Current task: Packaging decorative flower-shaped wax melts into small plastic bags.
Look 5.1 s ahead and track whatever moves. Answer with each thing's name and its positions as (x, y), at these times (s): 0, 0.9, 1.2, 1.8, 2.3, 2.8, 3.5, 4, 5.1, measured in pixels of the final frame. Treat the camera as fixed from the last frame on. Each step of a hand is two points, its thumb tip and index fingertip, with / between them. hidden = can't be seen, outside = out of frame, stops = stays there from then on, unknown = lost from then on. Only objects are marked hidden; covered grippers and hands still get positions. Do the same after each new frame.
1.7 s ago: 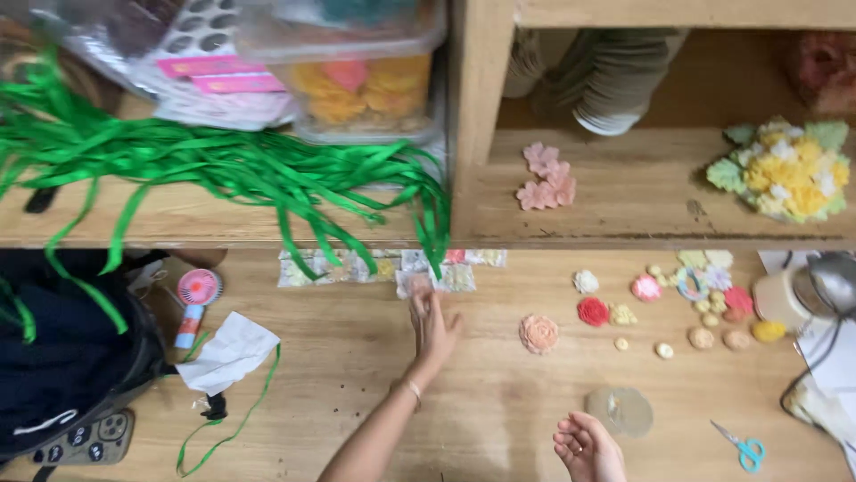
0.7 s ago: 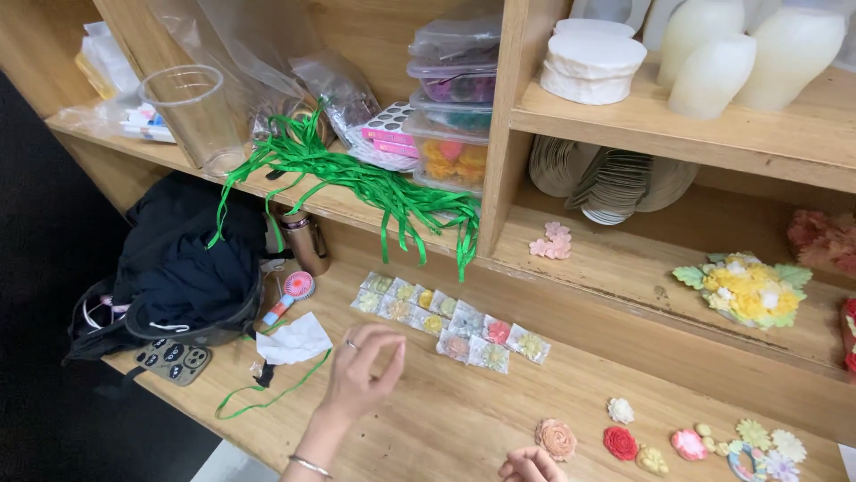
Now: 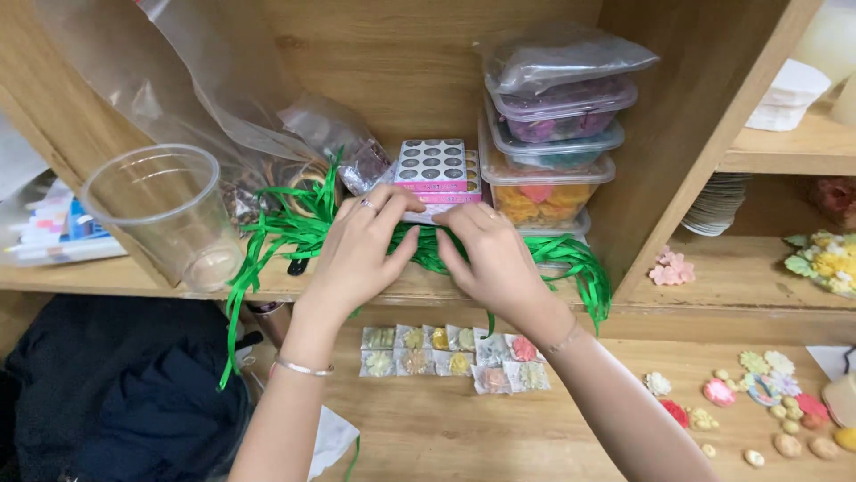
small printed plastic bag: hidden hidden hidden (494, 424) outside outside outside outside outside
left hand: (417, 232)/(416, 205) (425, 226)/(421, 175) (431, 218)/(429, 177) (485, 460)/(472, 385) outside outside/(637, 446) outside outside outside
right hand: (442, 237)/(442, 222) (448, 219)/(445, 210) (437, 212)/(447, 206) (551, 441)/(565, 420) outside outside outside outside outside

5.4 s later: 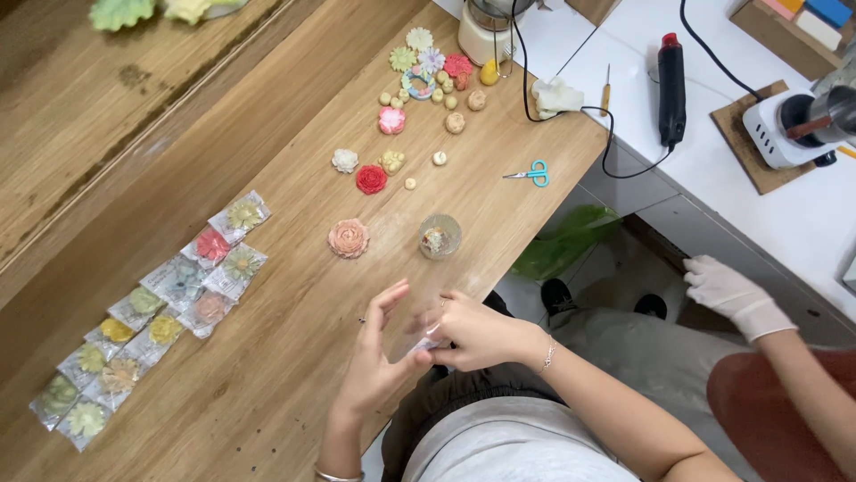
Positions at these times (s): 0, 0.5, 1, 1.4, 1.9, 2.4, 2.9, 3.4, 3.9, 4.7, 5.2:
small printed plastic bag: (423, 335) (442, 260) (447, 284) (465, 252) (412, 276) (349, 372) (347, 409) (347, 417) (350, 401) (367, 359) (423, 258)
yellow tulip wax melt: (490, 72) (490, 72) (481, 78) (484, 94) (461, 129) (418, 226) (404, 293) (391, 302) (414, 321) (385, 249) (421, 118)
left hand: (426, 344)/(404, 292) (474, 276)/(419, 229) (476, 287)/(417, 267) (490, 261)/(436, 230) (439, 286)/(383, 254) (376, 384)/(316, 341) (371, 424)/(315, 374) (371, 432)/(315, 386) (370, 417)/(322, 362) (386, 376)/(333, 330) (446, 274)/(386, 237)
right hand: (433, 361)/(426, 354) (474, 148)/(465, 148) (467, 95)/(488, 85) (470, 112)/(488, 97) (475, 132)/(436, 134) (453, 211)/(409, 201) (437, 246)/(384, 259) (419, 256)/(372, 264) (446, 274)/(399, 280) (413, 230)/(379, 232) (436, 168)/(417, 123)

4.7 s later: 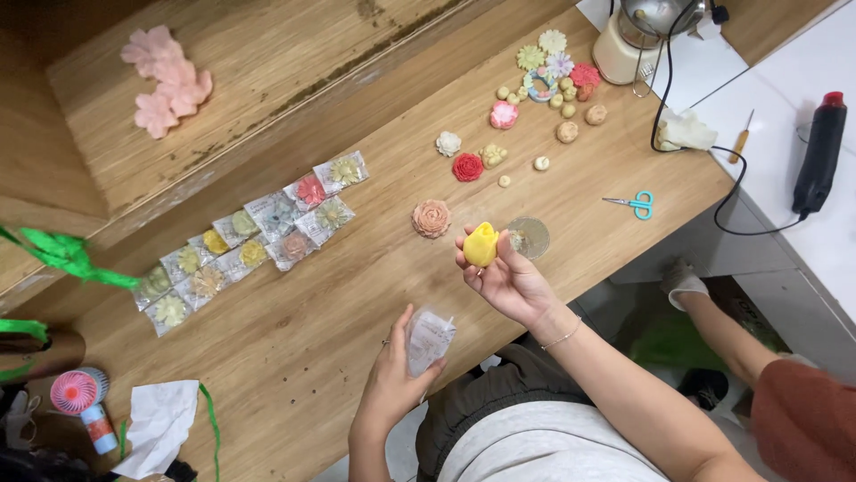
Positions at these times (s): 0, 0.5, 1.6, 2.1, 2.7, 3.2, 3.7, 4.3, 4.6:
small printed plastic bag: (429, 340) (508, 264) (538, 284) (469, 320) (416, 359) (404, 371) (427, 362) (491, 291) (501, 275)
yellow tulip wax melt: (480, 245) (534, 156) (554, 163) (527, 192) (467, 244) (450, 262) (491, 247) (541, 213) (532, 219)
left hand: (442, 361)/(406, 304) (526, 285)/(478, 234) (558, 304)/(506, 257) (482, 346)/(449, 286) (427, 381)/(394, 325) (416, 392)/(382, 339) (439, 382)/(403, 328) (509, 315)/(463, 262) (523, 300)/(466, 241)
right hand: (507, 235)/(473, 229) (548, 183)/(541, 136) (585, 152)/(531, 140) (538, 193)/(506, 195) (491, 221)/(460, 238) (434, 278)/(458, 227) (473, 260)/(489, 219) (558, 228)/(534, 198) (546, 224)/(518, 213)

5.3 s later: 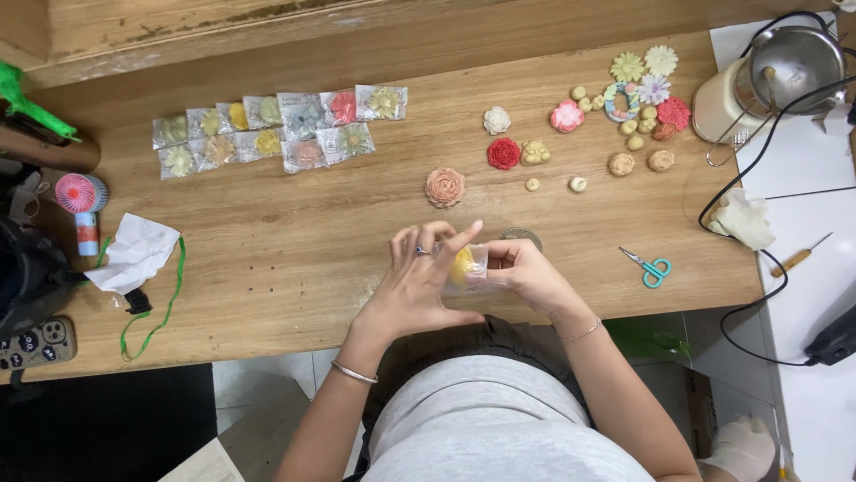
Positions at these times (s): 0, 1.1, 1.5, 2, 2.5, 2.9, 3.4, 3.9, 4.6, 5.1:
small printed plastic bag: (467, 269) (385, 272) (365, 277) (334, 272) (313, 283) (302, 239) (314, 271) (344, 271) (359, 247) (352, 247)
yellow tulip wax melt: (461, 265) (378, 261) (363, 289) (357, 283) (342, 294) (333, 255) (330, 278) (358, 282) (374, 263) (363, 261)
left hand: (470, 316)/(477, 225) (385, 270)/(397, 258) (374, 293)/(385, 275) (359, 261)/(380, 261) (308, 257)/(331, 259) (284, 228)/(309, 238) (317, 247)/(339, 250) (374, 322)/(362, 243) (373, 276)/(365, 236) (368, 279)/(338, 221)
right hand: (474, 275)/(463, 261) (408, 292)/(401, 280) (415, 280)/(418, 275) (371, 259)/(380, 213) (380, 277)/(384, 267) (371, 249)/(374, 220) (353, 257)/(358, 222) (401, 245)/(396, 245) (414, 234)/(411, 239) (399, 237)/(391, 234)

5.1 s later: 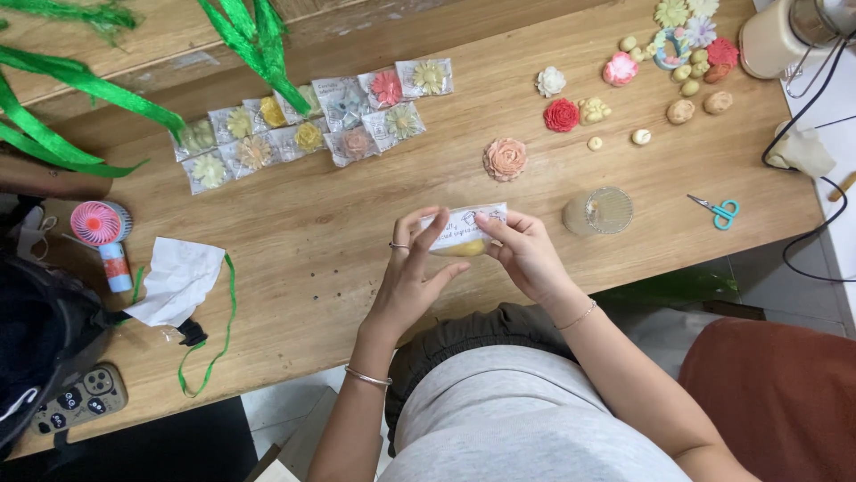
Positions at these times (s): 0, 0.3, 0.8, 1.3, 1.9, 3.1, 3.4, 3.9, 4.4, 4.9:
small printed plastic bag: (465, 230) (474, 226) (474, 225) (454, 175) hidden (415, 108) stops
yellow tulip wax melt: (464, 246) (480, 243) (480, 229) (464, 174) hidden (426, 102) stops
left hand: (464, 265)/(440, 205) (469, 261)/(467, 219) (479, 241)/(461, 217) (462, 190)/(456, 182) (401, 244)/(396, 235) (454, 282)/(450, 272) (425, 289)/(421, 276) (178, 353)/(103, 319) unknown
right hand: (486, 217)/(472, 216) (487, 213)/(486, 210) (501, 203)/(491, 203) (474, 187)/(473, 167) (476, 125)/(481, 112) (467, 208)/(462, 205) (456, 227)/(451, 224) (397, 206)/(388, 194) unknown

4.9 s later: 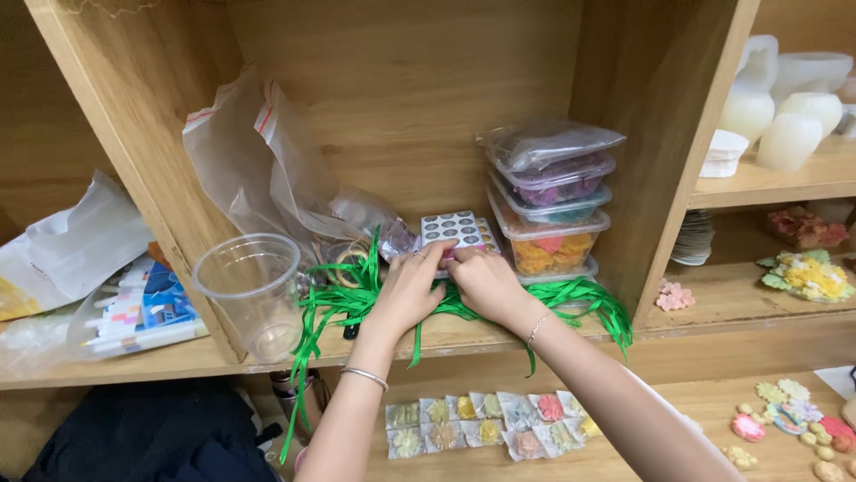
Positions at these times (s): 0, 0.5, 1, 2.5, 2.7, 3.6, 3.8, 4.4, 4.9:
small printed plastic bag: hidden hidden (559, 314) outside stops
green ribbon strand: hidden hidden hidden outside outside outside outside outside (467, 380)
green ribbon strand: hidden hidden (457, 392) outside outside outside outside outside (484, 396)
left hand: (439, 286)/(449, 244) (454, 277)/(444, 241) (480, 274)/(459, 243) outside outside outside outside outside (463, 395)/(460, 380)
right hand: (460, 277)/(453, 267) (463, 268)/(478, 268) (617, 309)/(619, 306) outside outside outside outside outside/(537, 428) (475, 426)/(463, 406)

